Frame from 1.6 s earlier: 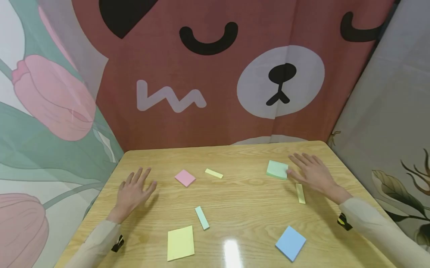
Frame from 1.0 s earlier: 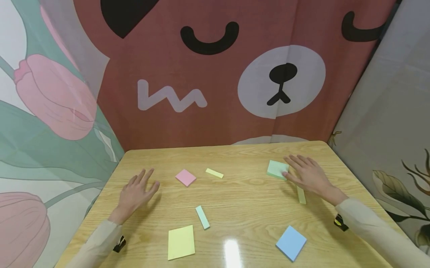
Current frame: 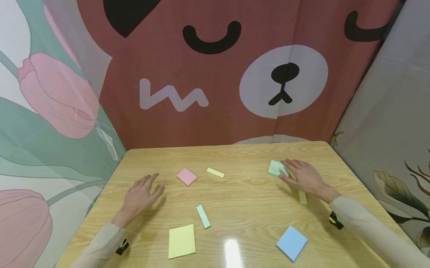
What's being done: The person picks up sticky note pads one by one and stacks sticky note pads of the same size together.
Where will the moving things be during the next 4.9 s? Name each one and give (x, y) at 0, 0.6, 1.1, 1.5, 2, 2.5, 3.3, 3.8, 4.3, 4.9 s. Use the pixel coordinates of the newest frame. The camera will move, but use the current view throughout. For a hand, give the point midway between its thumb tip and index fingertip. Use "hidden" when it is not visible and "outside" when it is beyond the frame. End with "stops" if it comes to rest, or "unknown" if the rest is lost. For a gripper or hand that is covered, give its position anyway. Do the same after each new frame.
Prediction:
left hand: (162, 181) (165, 183) (168, 186) (169, 188) (169, 189) (173, 193) (180, 214) (183, 226) (185, 232) (184, 238)

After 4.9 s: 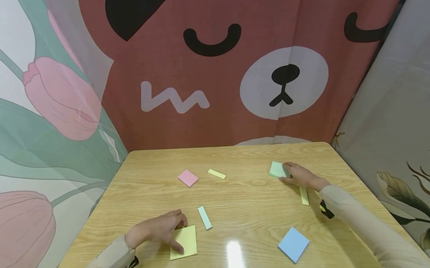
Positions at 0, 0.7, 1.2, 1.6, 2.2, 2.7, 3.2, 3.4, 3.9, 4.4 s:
yellow square sticky note pad: (183, 243) (183, 243) (183, 241) (182, 239) (182, 237) (181, 237) (182, 232) (184, 229) (190, 224) (195, 222)
left hand: (186, 239) (186, 240) (186, 238) (187, 230) (187, 224) (187, 224) (187, 219) (188, 216) (193, 212) (198, 210)

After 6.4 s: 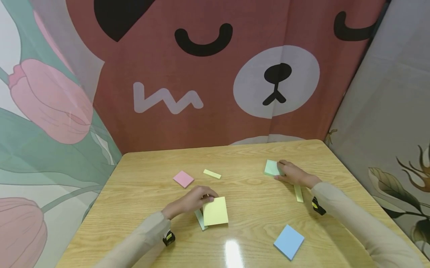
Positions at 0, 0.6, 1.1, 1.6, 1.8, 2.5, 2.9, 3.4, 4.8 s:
left hand: (218, 200) (224, 199) (225, 198) (226, 206) (224, 206) (218, 210) stops

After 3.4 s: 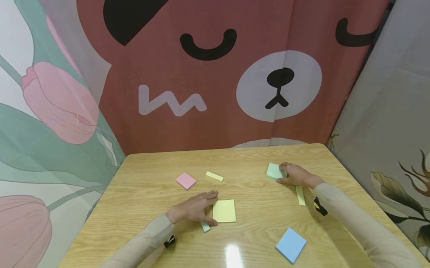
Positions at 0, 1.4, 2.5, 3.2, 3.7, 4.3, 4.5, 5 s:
green square sticky note pad: (277, 172) (275, 172) (270, 174) (265, 177) (259, 181) (254, 186) (252, 187) (247, 192)
right hand: (280, 174) (279, 175) (273, 176) (269, 180) (262, 183) (257, 187) (255, 189) (251, 193)

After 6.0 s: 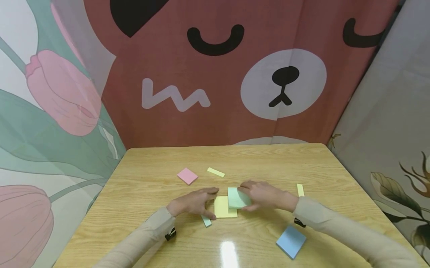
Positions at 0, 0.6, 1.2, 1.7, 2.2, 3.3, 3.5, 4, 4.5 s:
green square sticky note pad: (239, 198) (233, 202) (228, 202) (225, 204) stops
right hand: (242, 200) (235, 203) (230, 204) (228, 208) (228, 208) (228, 207) (230, 207) (235, 206) (238, 206)

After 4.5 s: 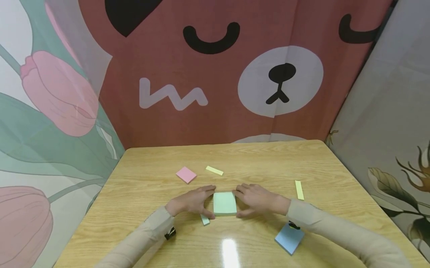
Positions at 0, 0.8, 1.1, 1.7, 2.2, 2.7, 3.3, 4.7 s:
right hand: (236, 204) (237, 202) (240, 199) (242, 200) (245, 199) (248, 198) (251, 195) (280, 180)

